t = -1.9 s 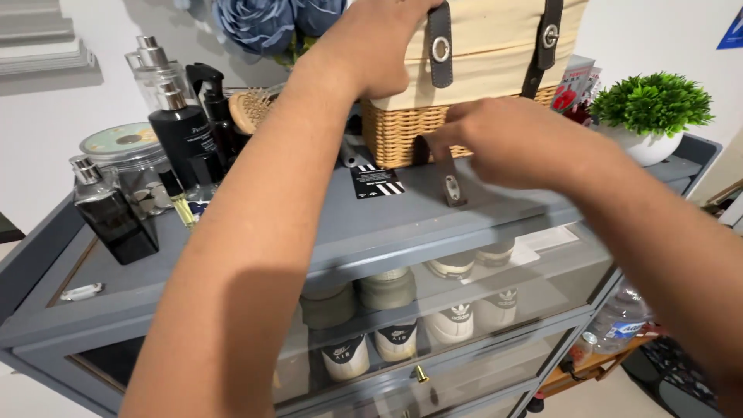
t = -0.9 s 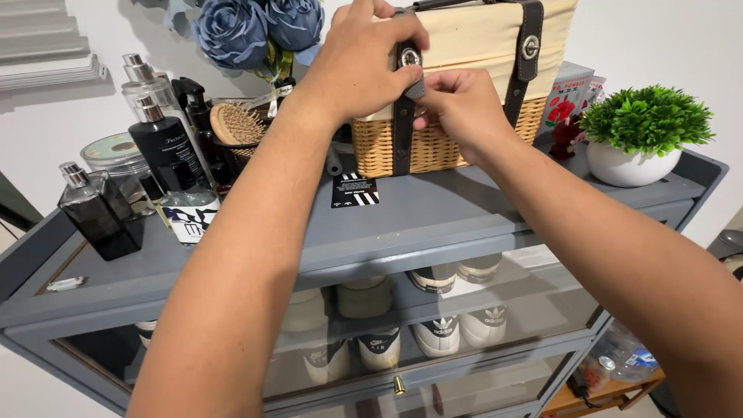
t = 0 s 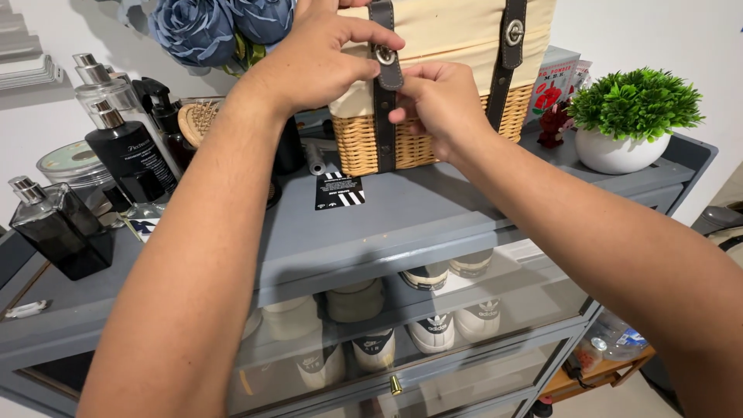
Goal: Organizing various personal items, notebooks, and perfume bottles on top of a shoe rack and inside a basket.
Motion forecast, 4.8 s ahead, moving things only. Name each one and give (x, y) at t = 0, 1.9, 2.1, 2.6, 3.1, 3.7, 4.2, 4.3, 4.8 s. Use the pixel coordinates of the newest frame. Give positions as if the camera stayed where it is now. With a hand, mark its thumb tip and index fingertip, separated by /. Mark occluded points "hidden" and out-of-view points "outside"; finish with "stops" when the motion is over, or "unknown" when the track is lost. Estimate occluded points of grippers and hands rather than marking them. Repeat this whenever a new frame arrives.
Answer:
black tag card with white stripes: (339, 192) (339, 192) (339, 192) (339, 192) (326, 197) (335, 216) (341, 213) (342, 211) (287, 193)
small gray plastic tube: (315, 159) (313, 164) (305, 161) (278, 148) (107, 183) (112, 281) (102, 320) (82, 341) (155, 374)
left hand: (375, 78)/(392, 48) (318, 18)/(305, 1) (311, 116)/(302, 82) (253, 205)/(215, 93) (95, 190)/(49, 197) (84, 297)/(35, 302) (82, 351)/(33, 355) (62, 381)/(7, 389) outside
right hand: (392, 79)/(390, 86) (335, 171)/(316, 156) (308, 173)/(303, 170) (261, 157)/(270, 142) (331, 225)/(328, 214) (329, 248)/(299, 196) (331, 245)/(312, 204) (327, 247)/(315, 205) (319, 230)/(323, 204)

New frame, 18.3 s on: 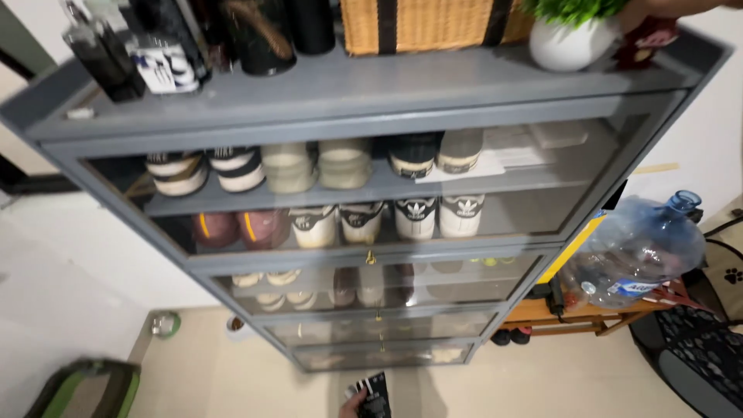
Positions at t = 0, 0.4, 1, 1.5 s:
black tag card with white stripes: hidden (348, 381) (341, 417) outside
small gray plastic tube: hidden (322, 370) (316, 401) outside

